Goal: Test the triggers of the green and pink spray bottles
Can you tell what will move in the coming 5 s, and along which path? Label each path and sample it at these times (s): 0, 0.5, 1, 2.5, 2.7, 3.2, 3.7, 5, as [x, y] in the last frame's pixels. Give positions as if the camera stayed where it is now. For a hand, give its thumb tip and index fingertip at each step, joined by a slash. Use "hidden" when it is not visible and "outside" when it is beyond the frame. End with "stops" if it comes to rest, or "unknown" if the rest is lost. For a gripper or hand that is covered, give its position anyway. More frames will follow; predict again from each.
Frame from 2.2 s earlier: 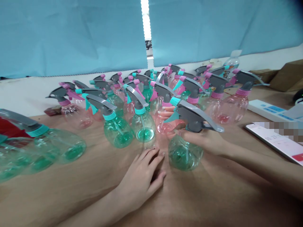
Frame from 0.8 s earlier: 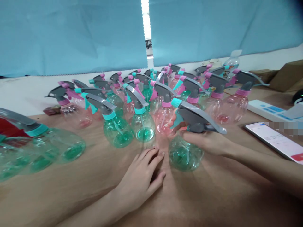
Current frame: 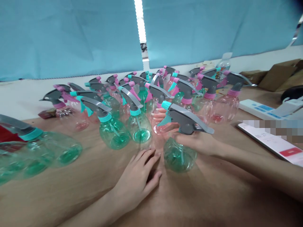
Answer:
right hand: [173, 136]/[156, 118] [173, 136]/[158, 118] [174, 135]/[160, 121] [173, 136]/[182, 140] [176, 137]/[180, 139] [173, 137]/[158, 120] [172, 135]/[162, 127] unknown

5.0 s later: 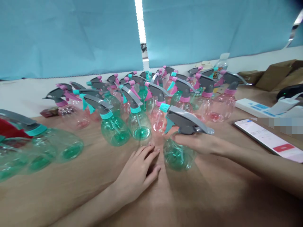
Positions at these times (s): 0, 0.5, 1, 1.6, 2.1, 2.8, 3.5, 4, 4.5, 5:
green spray bottle: hidden [187, 155] [187, 151] [158, 154] [82, 151] [84, 138] [84, 132] stops
green spray bottle: [112, 124] [112, 124] [112, 124] [112, 124] [112, 124] [112, 124] [112, 124] [112, 129] [118, 172] [172, 169]
left hand: [158, 166]/[161, 152] [158, 166]/[160, 152] [153, 168]/[156, 155] [114, 194]/[120, 175] [56, 215]/[66, 198] [59, 219]/[61, 199] [67, 213]/[73, 195] [72, 205]/[77, 187] [124, 197]/[107, 160] [188, 198]/[167, 146]

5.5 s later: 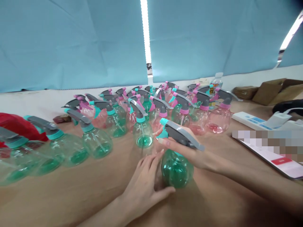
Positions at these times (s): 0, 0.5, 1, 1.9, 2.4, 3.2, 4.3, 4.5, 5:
green spray bottle: [177, 160] [181, 147] stops
left hand: [173, 189]/[165, 153] [159, 177]/[161, 159] stops
right hand: [161, 142]/[163, 140] [167, 131]/[183, 134] [165, 133]/[163, 128] [166, 135]/[167, 131] [167, 134]/[170, 133] [167, 134]/[168, 133] [167, 133]/[178, 137] [168, 130]/[178, 134] [167, 133]/[166, 131]

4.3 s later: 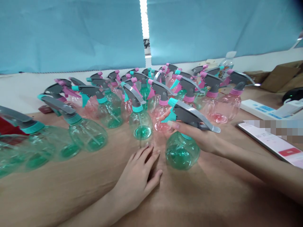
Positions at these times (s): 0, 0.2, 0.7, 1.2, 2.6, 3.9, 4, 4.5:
right hand: [169, 125]/[182, 130] [171, 121]/[183, 127] [170, 126]/[168, 122] [172, 124]/[164, 119] [177, 122]/[166, 128] [173, 123]/[179, 131] [172, 125]/[170, 126] [171, 126]/[167, 122]

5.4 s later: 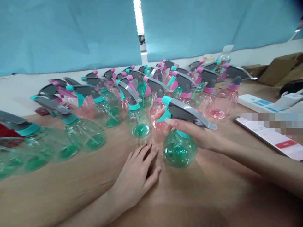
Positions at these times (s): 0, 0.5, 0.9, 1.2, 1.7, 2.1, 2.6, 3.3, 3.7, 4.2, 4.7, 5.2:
right hand: [166, 123]/[163, 122] [165, 120]/[177, 129] [166, 122]/[172, 126] [164, 123]/[162, 120] [165, 123]/[159, 120] [165, 123]/[157, 120] [164, 123]/[154, 116] [165, 124]/[162, 125] [165, 122]/[170, 131] [165, 124]/[162, 124] [165, 125]/[159, 121] [164, 122]/[157, 119]

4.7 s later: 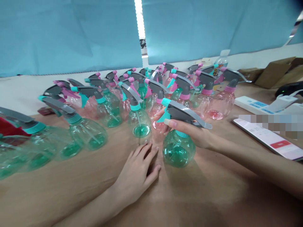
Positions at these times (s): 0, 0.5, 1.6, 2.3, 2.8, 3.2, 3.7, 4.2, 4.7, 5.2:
green spray bottle: [179, 141] [178, 141] [142, 149] [113, 131] [112, 126] [112, 123] stops
green spray bottle: [138, 116] [138, 116] [138, 116] [138, 116] [138, 116] [138, 116] [136, 118] [139, 123] [179, 163] [200, 149]
left hand: [158, 165]/[159, 149] [158, 166]/[159, 149] [119, 195]/[130, 186] [122, 196]/[131, 189] [122, 195]/[130, 188] [119, 194]/[128, 187] [112, 187]/[121, 179] [122, 177]/[123, 163] [181, 186]/[170, 148] [201, 172]/[192, 138]
right hand: [165, 123]/[159, 120] [164, 121]/[158, 119] [126, 159]/[137, 145] [96, 135]/[107, 123] [98, 126]/[104, 112] [114, 139]/[114, 123] [130, 125]/[144, 107] [129, 128]/[141, 115] [176, 174]/[181, 158] [191, 135]/[194, 122]

